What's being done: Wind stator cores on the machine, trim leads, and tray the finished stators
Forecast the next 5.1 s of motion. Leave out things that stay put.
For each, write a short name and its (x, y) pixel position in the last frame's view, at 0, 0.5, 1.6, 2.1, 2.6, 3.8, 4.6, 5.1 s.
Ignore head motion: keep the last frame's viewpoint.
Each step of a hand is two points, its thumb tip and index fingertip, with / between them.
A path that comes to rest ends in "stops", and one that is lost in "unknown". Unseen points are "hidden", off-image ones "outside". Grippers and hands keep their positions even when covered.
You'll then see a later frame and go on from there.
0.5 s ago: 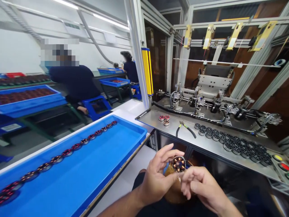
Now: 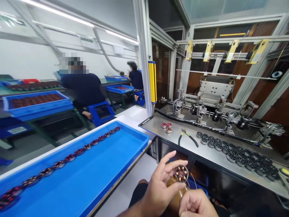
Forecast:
copper-wound stator: (181, 174) (174, 188) (180, 183) (179, 194) (181, 194) (178, 189) (180, 180) (173, 180)
left hand: (184, 185)/(175, 155) (178, 208)/(169, 165) (185, 206)/(186, 173) (183, 204)/(183, 185) (185, 200)/(187, 184) (183, 199)/(182, 177) (186, 190)/(182, 171) (179, 201)/(179, 179)

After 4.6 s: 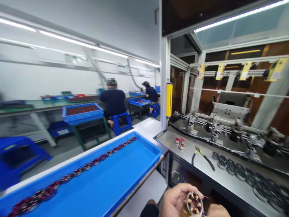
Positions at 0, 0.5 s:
copper-wound stator: (195, 204) (186, 202)
left hand: (202, 216)/(197, 193) outside/(195, 201)

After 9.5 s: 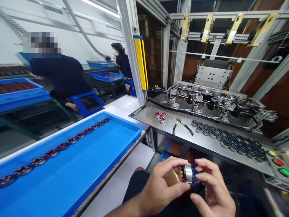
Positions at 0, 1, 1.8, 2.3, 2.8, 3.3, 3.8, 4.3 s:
copper-wound stator: (188, 173) (178, 181) (161, 164) (151, 168) (177, 169) (178, 174) (178, 173) (177, 175)
green-and-black wire cutters: (181, 124) (181, 124) (177, 123) (185, 125) (197, 203) (192, 206) (193, 204) (190, 209)
left hand: (190, 189)/(189, 165) (179, 192)/(183, 174) (162, 171)/(161, 158) (150, 169)/(153, 159) (180, 179)/(179, 159) (183, 186)/(181, 165) (182, 185)/(181, 165) (176, 179)/(179, 172)
right hand: (191, 190)/(193, 181) (198, 178)/(199, 179) (173, 126)/(180, 120) (187, 130)/(187, 124) outside/(192, 193) outside/(187, 193) outside/(188, 192) outside/(184, 194)

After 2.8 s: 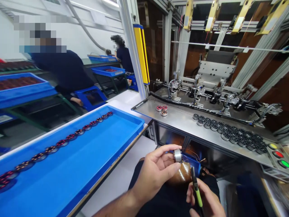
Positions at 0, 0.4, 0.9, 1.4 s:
green-and-black wire cutters: (196, 189) (192, 190) (193, 187) (190, 191)
left hand: (181, 165)/(180, 148) (183, 171)/(182, 153) (182, 170)/(182, 153) (176, 165)/(180, 159)
right hand: (193, 205)/(192, 179) (189, 208)/(187, 178) (193, 203)/(188, 177) (190, 211)/(185, 179)

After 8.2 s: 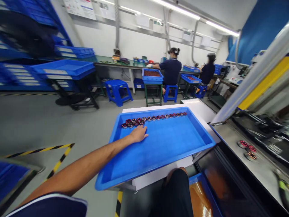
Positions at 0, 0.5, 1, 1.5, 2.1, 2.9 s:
red-wound stator: (243, 144) (244, 145) (269, 166) hidden outside outside
left hand: (151, 134)/(151, 130) (245, 145)/(243, 141) (272, 178)/(266, 156) unknown

